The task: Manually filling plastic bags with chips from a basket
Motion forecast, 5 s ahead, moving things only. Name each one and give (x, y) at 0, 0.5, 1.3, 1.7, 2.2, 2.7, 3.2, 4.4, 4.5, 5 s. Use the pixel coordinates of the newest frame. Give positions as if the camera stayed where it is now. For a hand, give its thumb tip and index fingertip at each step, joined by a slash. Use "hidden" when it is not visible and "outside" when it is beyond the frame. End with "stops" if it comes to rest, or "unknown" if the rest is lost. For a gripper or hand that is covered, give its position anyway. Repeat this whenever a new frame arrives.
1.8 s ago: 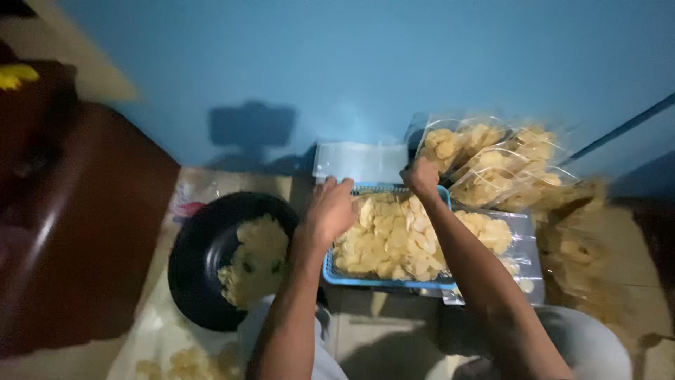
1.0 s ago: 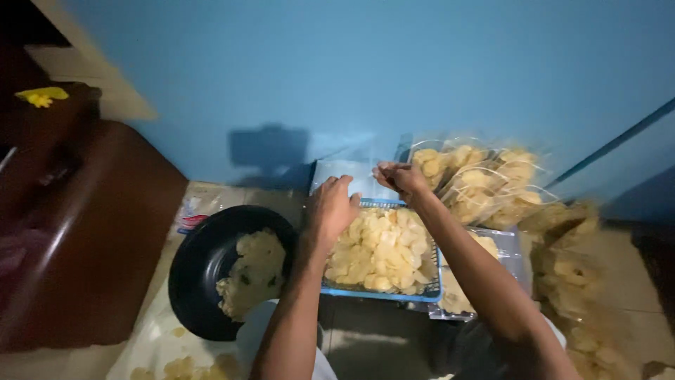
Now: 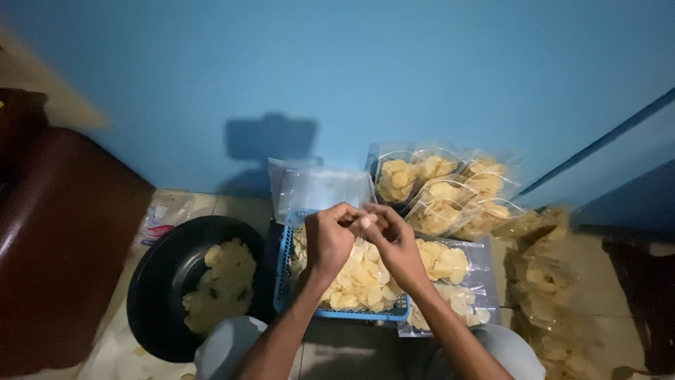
clear plastic zip bag: (322, 192) (352, 192) (336, 194) (361, 202) (381, 198) (375, 231) (378, 221) (319, 235) (327, 233) (334, 236)
left hand: (370, 217)/(368, 215) (354, 217)/(351, 226) (355, 212)/(355, 214) (378, 231)/(376, 232) (408, 266)/(390, 226) (378, 261)/(385, 200) (369, 256)/(371, 198) (318, 245)/(305, 188) (328, 256)/(318, 187) (331, 261)/(333, 198)
right hand: (365, 219)/(363, 205) (393, 214)/(390, 210) (367, 230)/(363, 232) (383, 207)/(367, 192) (386, 189)/(377, 190) (365, 227)/(356, 223) (380, 234)/(364, 213) (363, 253)/(356, 235) (363, 270)/(352, 255) (393, 248)/(393, 243)

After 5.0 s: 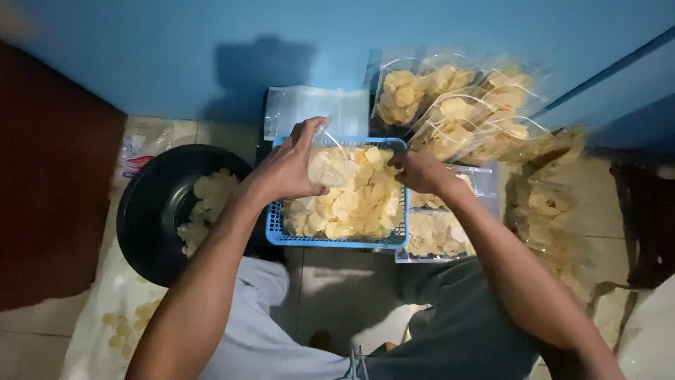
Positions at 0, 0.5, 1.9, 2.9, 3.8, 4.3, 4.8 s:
clear plastic zip bag: (331, 163) (335, 165) (347, 166) (336, 155) (340, 135) (356, 109) (390, 131)
pinch of yellow chips: hidden (387, 173) (371, 161) (339, 162) (318, 125) (338, 106) (363, 123)
left hand: (328, 191)/(329, 117) (331, 193)/(334, 121) (345, 195)/(342, 126) (343, 186)/(324, 107) (352, 170)/(366, 109) (373, 167)/(366, 163) (397, 191)/(391, 195)
right hand: (395, 176)/(395, 170) (387, 179)/(392, 175) (381, 156)/(398, 154) (382, 132)/(373, 128) (367, 161)/(353, 141) (358, 131)/(355, 111) (376, 100)/(370, 87)

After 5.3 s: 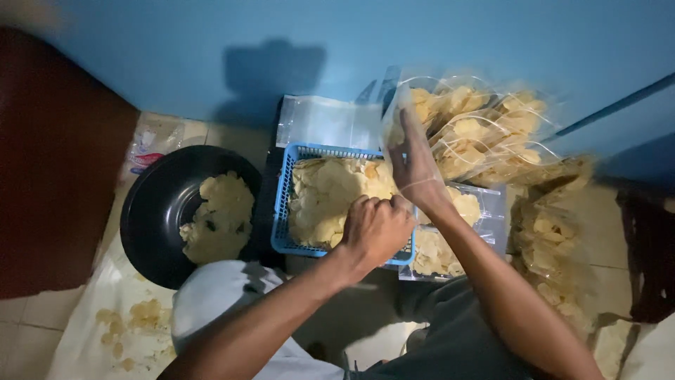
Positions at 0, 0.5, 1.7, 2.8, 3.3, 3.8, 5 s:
clear plastic zip bag: (411, 146) (413, 169) (387, 188) (377, 173) (334, 133) (346, 163) (337, 169)
pinch of yellow chips: (394, 135) (378, 143) hidden hidden hidden hidden hidden
left hand: (402, 212)/(399, 218) (426, 237)/(416, 241) (354, 225)/(379, 138) (392, 208)/(391, 137) (362, 161)/(319, 90) (357, 189)/(344, 116) (340, 196)/(336, 125)
right hand: (387, 144)/(398, 109) (387, 129)/(391, 122) (349, 171)/(345, 163) (384, 184)/(366, 180) (393, 197)/(406, 200) (388, 184)/(379, 161) (371, 186)/(371, 172)

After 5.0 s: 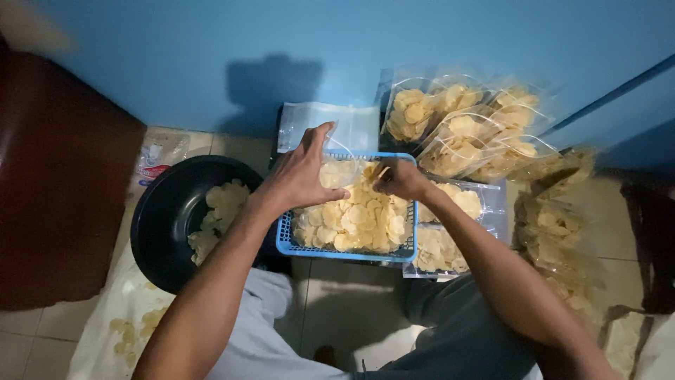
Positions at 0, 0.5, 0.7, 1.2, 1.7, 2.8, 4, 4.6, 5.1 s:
clear plastic zip bag: (337, 167) (346, 170) (347, 169) (346, 169) (351, 170) (333, 152) (344, 162) (346, 163) (351, 167)
pinch of yellow chips: hidden (372, 182) (374, 184) (388, 142) (356, 165) hidden hidden hidden hidden
pinch of yellow chips: hidden hidden hidden hidden hidden hidden hidden (394, 189) (399, 125)
left hand: (342, 193)/(335, 125) (346, 196)/(345, 124) (351, 195)/(348, 123) (348, 195)/(346, 128) (352, 199)/(351, 131) (349, 176)/(320, 100) (353, 184)/(338, 110) (356, 188)/(342, 113) (360, 192)/(350, 113)
right hand: (373, 185)/(373, 171) (375, 194)/(369, 179) (377, 199)/(375, 187) (388, 140)/(394, 138) (381, 156)/(361, 134) (405, 198)/(410, 191) (401, 181)/(409, 183) (396, 196)/(401, 195) (402, 122)/(408, 124)

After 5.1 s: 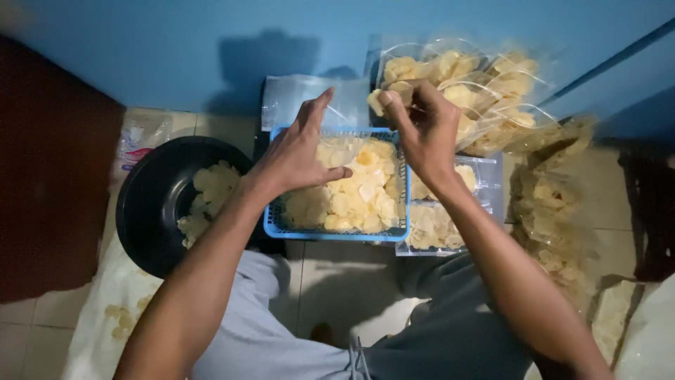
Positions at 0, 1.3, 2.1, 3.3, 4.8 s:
right hand: (392, 94)/(398, 96) (387, 136)/(389, 137) (360, 167)/(367, 161) (369, 173)/(376, 166) (371, 124)/(364, 114)

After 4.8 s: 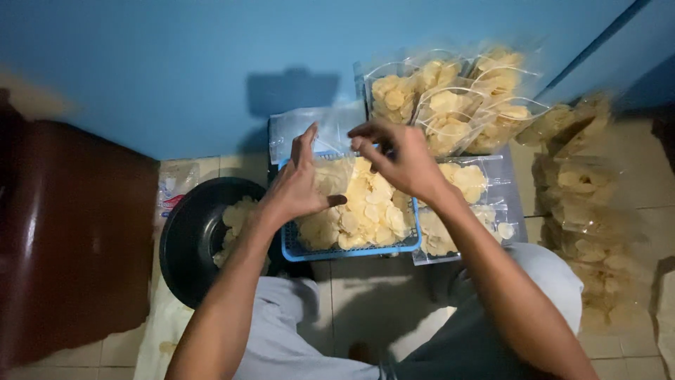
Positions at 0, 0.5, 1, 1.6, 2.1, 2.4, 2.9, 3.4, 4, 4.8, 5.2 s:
pinch of yellow chips: hidden hidden hidden hidden hidden hidden (366, 183) (361, 189) (344, 142) hidden hidden
left hand: (345, 201)/(319, 122) (342, 199)/(320, 123) (342, 200)/(322, 123) (344, 200)/(321, 125) (340, 199)/(322, 124) (343, 197)/(322, 121) (340, 200)/(321, 122) (340, 199)/(323, 121) (348, 201)/(319, 114) (355, 202)/(319, 117) (359, 202)/(324, 116)
right hand: (355, 143)/(349, 135) (387, 187)/(376, 178) (392, 188)/(391, 178) (385, 194)/(382, 191) (378, 194)/(375, 191) (380, 218)/(377, 208) (369, 194)/(364, 186) (365, 197)/(370, 192) (342, 143)/(337, 128) (350, 178)/(350, 174) (351, 174)/(331, 171)

